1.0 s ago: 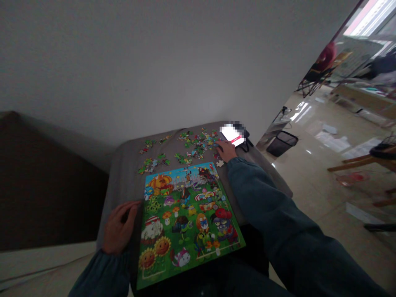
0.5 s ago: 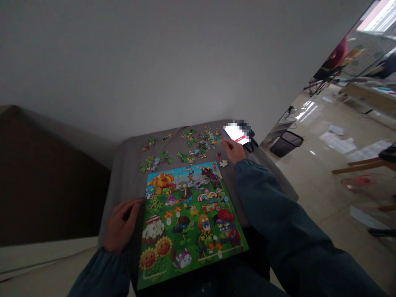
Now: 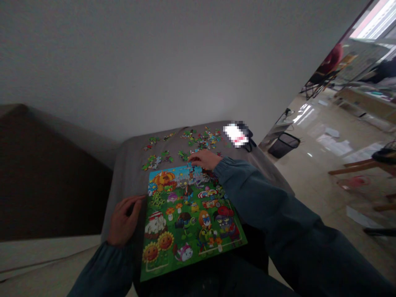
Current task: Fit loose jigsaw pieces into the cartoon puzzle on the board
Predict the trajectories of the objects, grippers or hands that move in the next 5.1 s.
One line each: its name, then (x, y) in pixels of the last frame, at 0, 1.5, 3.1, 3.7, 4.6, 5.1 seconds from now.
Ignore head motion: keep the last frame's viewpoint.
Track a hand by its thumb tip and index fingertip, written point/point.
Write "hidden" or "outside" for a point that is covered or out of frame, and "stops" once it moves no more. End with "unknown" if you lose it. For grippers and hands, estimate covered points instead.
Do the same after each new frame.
green multicolored jigsaw piece: (189, 160) (190, 163) hidden (194, 154) (219, 183) (218, 185)

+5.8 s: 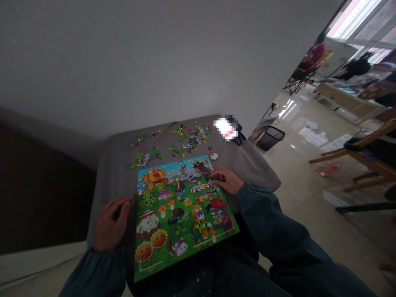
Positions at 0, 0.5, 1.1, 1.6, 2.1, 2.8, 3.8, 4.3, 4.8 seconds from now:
light blue jigsaw piece with pale back: (214, 156) (214, 156) (214, 156) (214, 156) (215, 155) (215, 154) (208, 159) stops
right hand: (212, 182)/(210, 178) (212, 181)/(212, 179) (211, 155)/(210, 153) (215, 152)/(211, 152) (214, 155)/(216, 155) (215, 157)/(215, 153) (208, 162)/(207, 161) (207, 163)/(204, 161) (204, 165)/(201, 159)

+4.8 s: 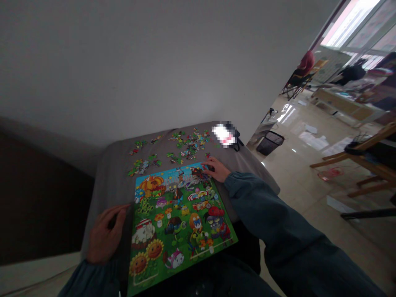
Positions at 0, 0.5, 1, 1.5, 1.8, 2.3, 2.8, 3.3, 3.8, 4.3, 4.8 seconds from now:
light blue jigsaw piece with pale back: (204, 167) (204, 166) (202, 169) (203, 171) (204, 172) (202, 169) (211, 163) stops
dark multicolored jigsaw piece: hidden hidden hidden hidden hidden hidden hidden (212, 158) (221, 193) (210, 217) (210, 217)
right hand: (202, 172)/(199, 166) (202, 171)/(200, 166) (202, 172)/(200, 169) (205, 177)/(203, 177) (205, 177)/(205, 180) (205, 176)/(199, 172) (212, 167)/(212, 160) (214, 165)/(212, 157) (222, 192)/(217, 182) (209, 222)/(211, 218) (212, 230)/(206, 223)

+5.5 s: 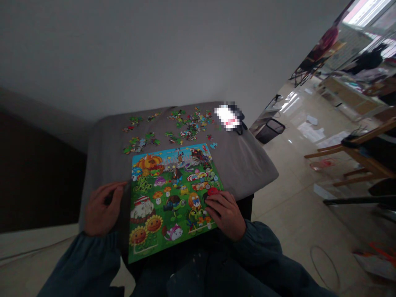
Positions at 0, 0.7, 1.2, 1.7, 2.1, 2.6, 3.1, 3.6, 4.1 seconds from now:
light blue jigsaw piece with pale back: (213, 145) (216, 147) (214, 153) (190, 143) (180, 149) stops
right hand: (207, 208)/(203, 203) (213, 149)/(216, 146) (215, 153)/(215, 151) (191, 146)/(188, 143) (182, 150)/(181, 149) (182, 152)/(183, 150) (182, 153)/(184, 147) (181, 155)/(180, 150) (182, 162)/(179, 154)

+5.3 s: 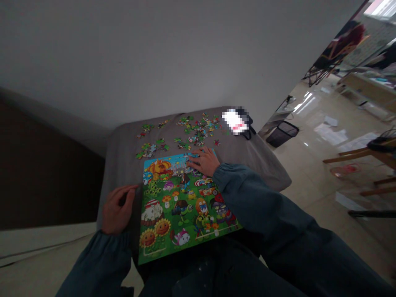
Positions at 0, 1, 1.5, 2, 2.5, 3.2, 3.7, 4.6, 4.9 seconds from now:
gray and green jigsaw piece: (194, 140) (194, 140) (194, 140) (194, 140) (191, 138) (193, 179) (191, 176) stops
right hand: (188, 165)/(188, 160) (189, 168)/(190, 164) (189, 167)/(189, 161) (202, 143)/(198, 137) (190, 140)/(189, 138) (196, 184)/(194, 182) (197, 191)/(190, 177) (199, 189)/(192, 177) (199, 189)/(192, 176)

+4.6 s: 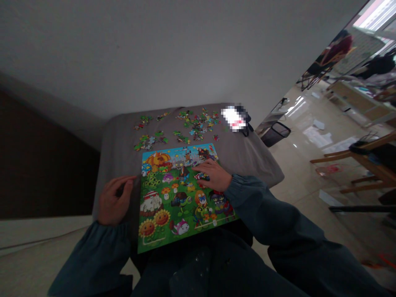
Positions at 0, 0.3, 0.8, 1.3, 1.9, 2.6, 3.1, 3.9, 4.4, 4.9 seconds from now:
red jigsaw piece: (216, 137) (216, 137) (216, 137) (216, 137) (221, 151) (229, 206) (229, 207) hidden hidden (227, 206)
right hand: (197, 182)/(191, 170) (198, 182)/(191, 169) (207, 179)/(200, 166) (217, 139)/(216, 130) (221, 151)/(221, 151) (229, 210)/(225, 204) (241, 223)/(231, 214) (221, 232)/(211, 219) (231, 208)/(218, 198) (165, 145)/(161, 141)

